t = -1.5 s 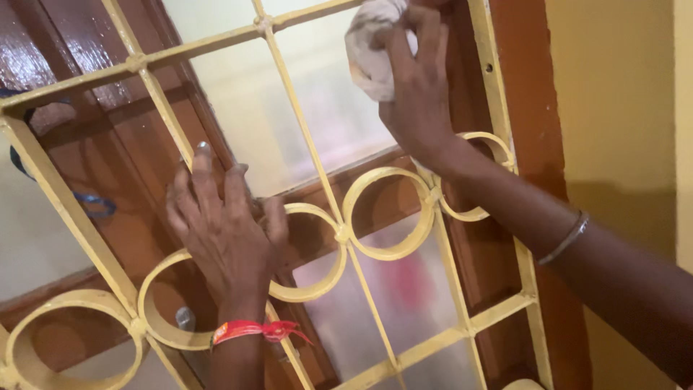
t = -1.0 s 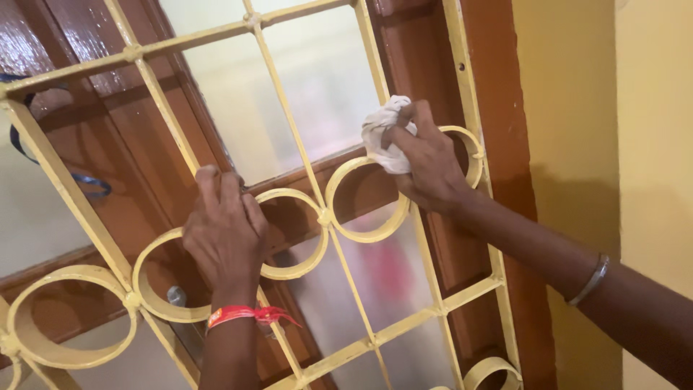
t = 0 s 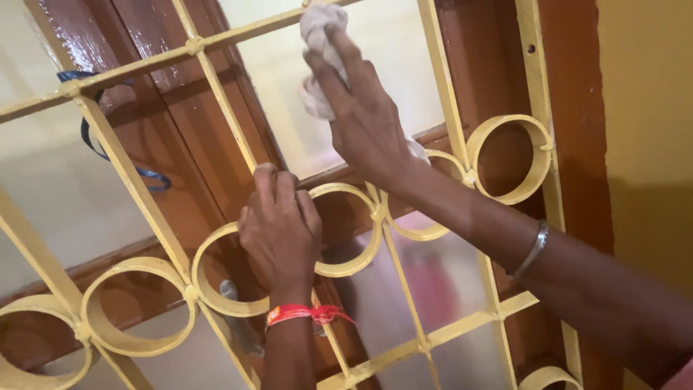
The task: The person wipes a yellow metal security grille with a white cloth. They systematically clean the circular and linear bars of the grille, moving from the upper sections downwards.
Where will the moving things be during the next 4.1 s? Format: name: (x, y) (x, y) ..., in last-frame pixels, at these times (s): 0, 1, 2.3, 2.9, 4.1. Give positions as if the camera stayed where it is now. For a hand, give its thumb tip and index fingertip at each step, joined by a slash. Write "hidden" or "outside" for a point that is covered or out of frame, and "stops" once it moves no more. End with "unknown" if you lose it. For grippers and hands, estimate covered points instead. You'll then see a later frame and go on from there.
white cloth: (325, 60) (419, 225) (394, 218) (494, 103) (502, 156)
left hand: (299, 191)/(288, 181) (293, 191)/(283, 182) (293, 190)/(286, 184) (292, 188)/(288, 185) (323, 191)/(300, 160)
right hand: (340, 101)/(313, 58) (459, 243)/(417, 232) (399, 249)/(398, 228) (522, 130)/(495, 91) (557, 189)/(507, 155)

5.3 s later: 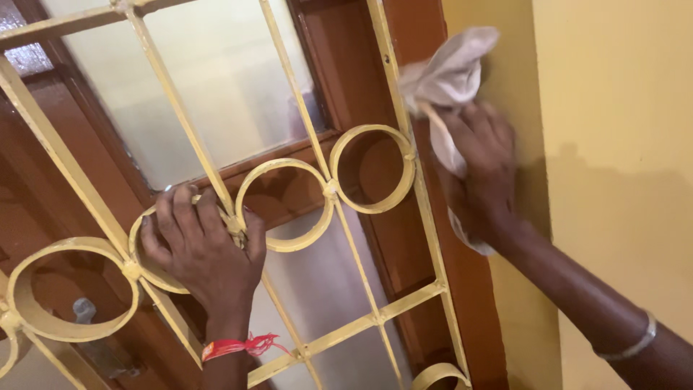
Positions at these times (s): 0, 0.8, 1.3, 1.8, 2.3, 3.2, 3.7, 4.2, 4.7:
white cloth: (449, 92) (425, 158) (416, 250) (401, 308) (359, 249) (374, 284) (392, 321) (328, 327) (276, 300)
left hand: (246, 214)/(211, 198) (250, 215)/(216, 202) (269, 263)/(223, 234) (302, 319)/(263, 296) (309, 341)/(299, 359) (306, 341)/(299, 354) (313, 353)/(302, 363) outside/(194, 374) (161, 382)/(115, 352)
right hand: (442, 156)/(438, 118) (408, 217)/(410, 171) (435, 289)/(418, 262) (406, 344)/(396, 312) (357, 285)/(344, 241) (390, 329)/(357, 295) (408, 374)/(386, 335) (340, 389)/(322, 351) (275, 318)/(265, 260)

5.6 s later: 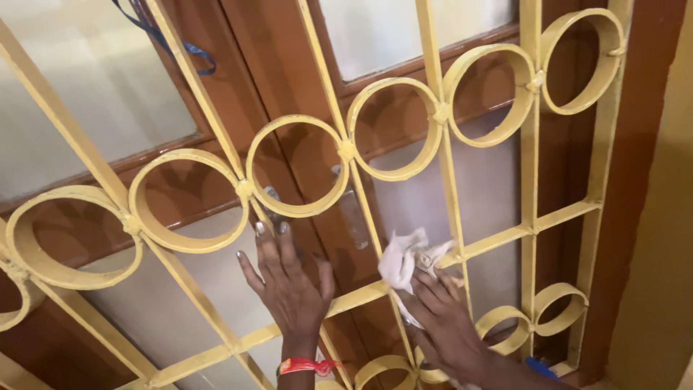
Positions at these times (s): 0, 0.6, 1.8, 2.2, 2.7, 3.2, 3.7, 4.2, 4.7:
white cloth: (407, 262) (373, 203) (456, 247) (378, 256) (354, 276) (369, 282) (373, 277) (363, 276) (342, 272)
left hand: (317, 255)/(281, 225) (314, 263)/(282, 228) (317, 281)/(311, 304) (319, 293)/(306, 300) (336, 332)/(305, 300) (332, 328)/(303, 292) (332, 330)/(298, 295) (326, 332)/(299, 293) (326, 334)/(299, 296)
right hand: (409, 324)/(399, 287) (368, 237)/(354, 191) (479, 291)/(448, 264) (400, 316)/(370, 283) (339, 323)/(329, 290) (343, 292)/(333, 281) (381, 313)/(355, 282) (371, 316)/(343, 292) (345, 300)/(327, 282)

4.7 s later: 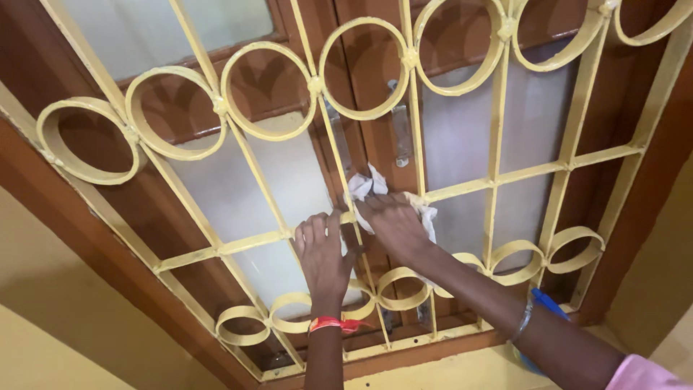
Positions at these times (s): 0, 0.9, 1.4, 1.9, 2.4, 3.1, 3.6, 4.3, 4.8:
white cloth: (377, 197) (318, 227) (307, 248) (348, 229) (313, 252) (344, 223) (336, 234) (319, 243) (331, 298)
left hand: (357, 248)/(337, 210) (297, 269)/(253, 238) (281, 262)/(244, 244) (291, 254)/(257, 261) (302, 256)/(265, 262) (296, 251)/(267, 255) (295, 256)/(268, 256) (290, 259)/(268, 251) (329, 316)/(309, 266)
right hand: (376, 222)/(361, 204) (332, 269)/(311, 252) (314, 249)/(302, 231) (354, 268)/(332, 231) (321, 251)/(305, 241) (350, 247)/(329, 221) (356, 268)/(310, 235) (344, 300)/(314, 256) (336, 273)/(347, 275)

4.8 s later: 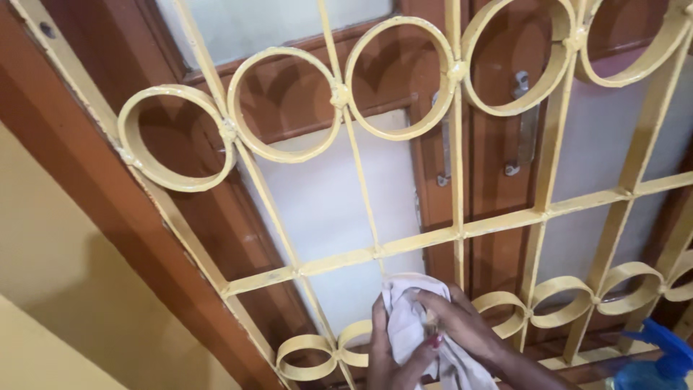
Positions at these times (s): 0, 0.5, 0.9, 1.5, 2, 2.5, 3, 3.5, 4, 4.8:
white cloth: (417, 320) (431, 338) (387, 333) (339, 246) (332, 254) (311, 257) (331, 259) (340, 258) (313, 262) (319, 261)
left hand: (429, 341)/(398, 282) (407, 351)/(411, 333) (401, 329)/(376, 297) (372, 246)/(357, 231) (367, 253)/(356, 246) (340, 253)/(329, 235) (348, 265)/(352, 240) (361, 269)/(361, 245) (327, 278)/(329, 257) (331, 277)/(332, 255)
right hand: (418, 291)/(421, 293) (420, 298)/(413, 297) (398, 326)/(381, 315) (439, 173)/(483, 124) (408, 212)/(395, 189) (395, 232)/(407, 235) (396, 229)/(412, 233) (394, 227)/(414, 240) (393, 238)/(407, 237) (412, 255)/(405, 223)

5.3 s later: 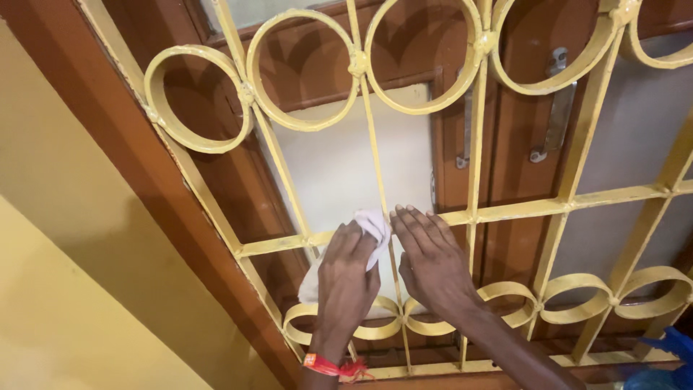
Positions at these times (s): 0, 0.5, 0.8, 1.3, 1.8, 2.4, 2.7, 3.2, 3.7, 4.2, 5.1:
white cloth: (355, 244) (348, 243) (352, 243) (362, 243) (331, 266) (297, 240) (299, 259) (275, 158) (305, 227) (367, 232) (288, 263)
left hand: (369, 260)/(374, 233) (372, 257)/(371, 235) (370, 257)/(366, 236) (385, 260)/(375, 239) (347, 281)/(348, 259) (321, 258)/(296, 233) (321, 275)/(304, 247) (305, 181)/(269, 148) (323, 244)/(308, 218) (388, 254)/(379, 228) (307, 281)/(295, 258)
right hand: (411, 256)/(399, 217) (393, 264)/(406, 213) (395, 265)/(408, 217) (397, 268)/(417, 218) (404, 262)/(418, 220) (406, 260)/(417, 219) (406, 261)/(415, 221) (412, 262)/(415, 221) (415, 261)/(419, 221) (412, 264)/(418, 221) (406, 269)/(405, 220)

